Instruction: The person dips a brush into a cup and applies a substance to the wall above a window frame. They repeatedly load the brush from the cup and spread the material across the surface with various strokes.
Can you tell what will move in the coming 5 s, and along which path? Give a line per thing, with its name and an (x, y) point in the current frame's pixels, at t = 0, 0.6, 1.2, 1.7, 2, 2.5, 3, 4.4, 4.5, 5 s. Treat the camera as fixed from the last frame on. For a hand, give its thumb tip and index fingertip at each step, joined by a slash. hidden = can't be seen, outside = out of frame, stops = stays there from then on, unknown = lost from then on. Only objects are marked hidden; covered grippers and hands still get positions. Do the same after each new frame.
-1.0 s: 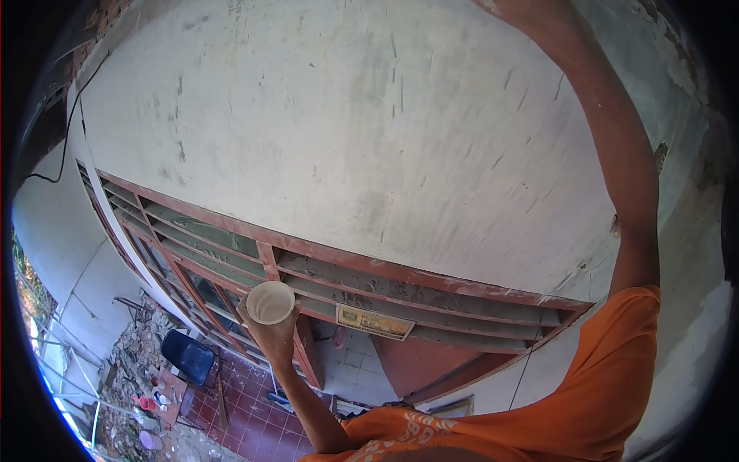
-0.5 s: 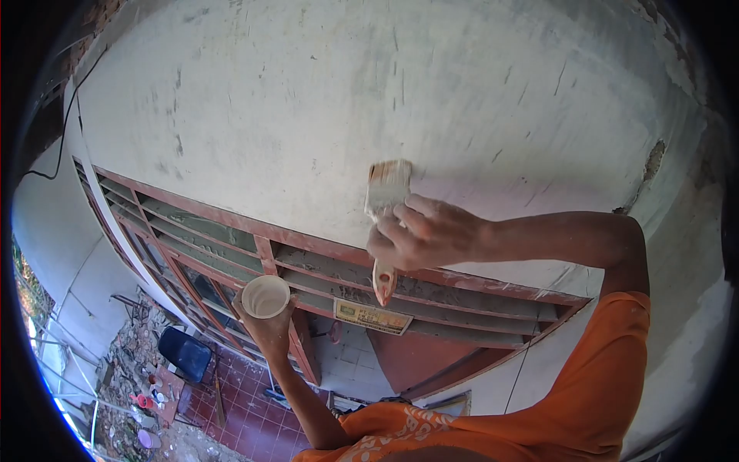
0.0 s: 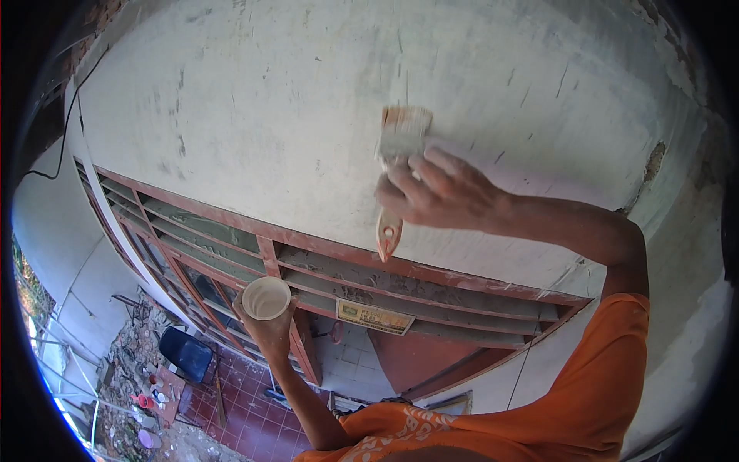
white plastic cup: (267, 299) (266, 298) (241, 307) (244, 307) (238, 308) (236, 310) (247, 309) (252, 310) (253, 309) (265, 304)
wooden-handled paintbrush: (398, 171) (356, 179) (316, 187) (321, 171) (324, 161) (329, 135) (319, 27) (366, 23) outside (371, 52)
left hand: (295, 300)/(252, 289) (294, 299)/(251, 288) (268, 304)/(225, 298) (270, 304)/(227, 298) (263, 305)/(221, 298) (262, 305)/(220, 301) (273, 305)/(230, 301) (280, 307)/(234, 300) (281, 306)/(235, 299) (293, 305)/(246, 294)
right hand: (400, 179)/(406, 180) outside (312, 197)/(328, 187) outside (319, 165)/(330, 170) (320, 135)/(339, 125) (343, 8)/(348, 6) (378, 14)/(355, 13) outside (383, 45)/(361, 44)

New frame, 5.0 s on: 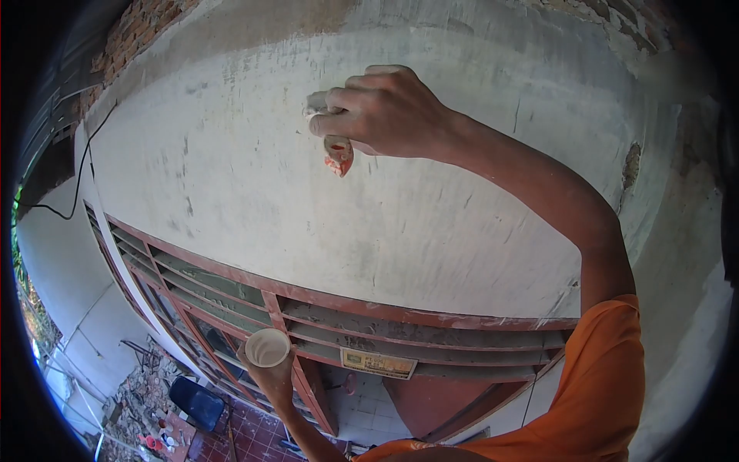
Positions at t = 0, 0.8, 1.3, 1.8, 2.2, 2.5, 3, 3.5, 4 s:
white plastic cup: (268, 349) (275, 348) (269, 349) (265, 351) (261, 352) (268, 349) (286, 346) (371, 373) (389, 404)
wooden-handled paintbrush: (331, 129) (315, 54) (327, 56) (399, 98) (413, 139) (328, 41) (323, 253) (413, 362) (406, 384)
right hand: (340, 122)/(322, 124) (326, 47)/(309, 48) (339, 48)/(326, 48) (405, 91)/(393, 93) (418, 129)/(403, 132) (346, 37)/(325, 42) (323, 243)/(329, 239) (408, 374)/(410, 361) (402, 389)/(408, 381)

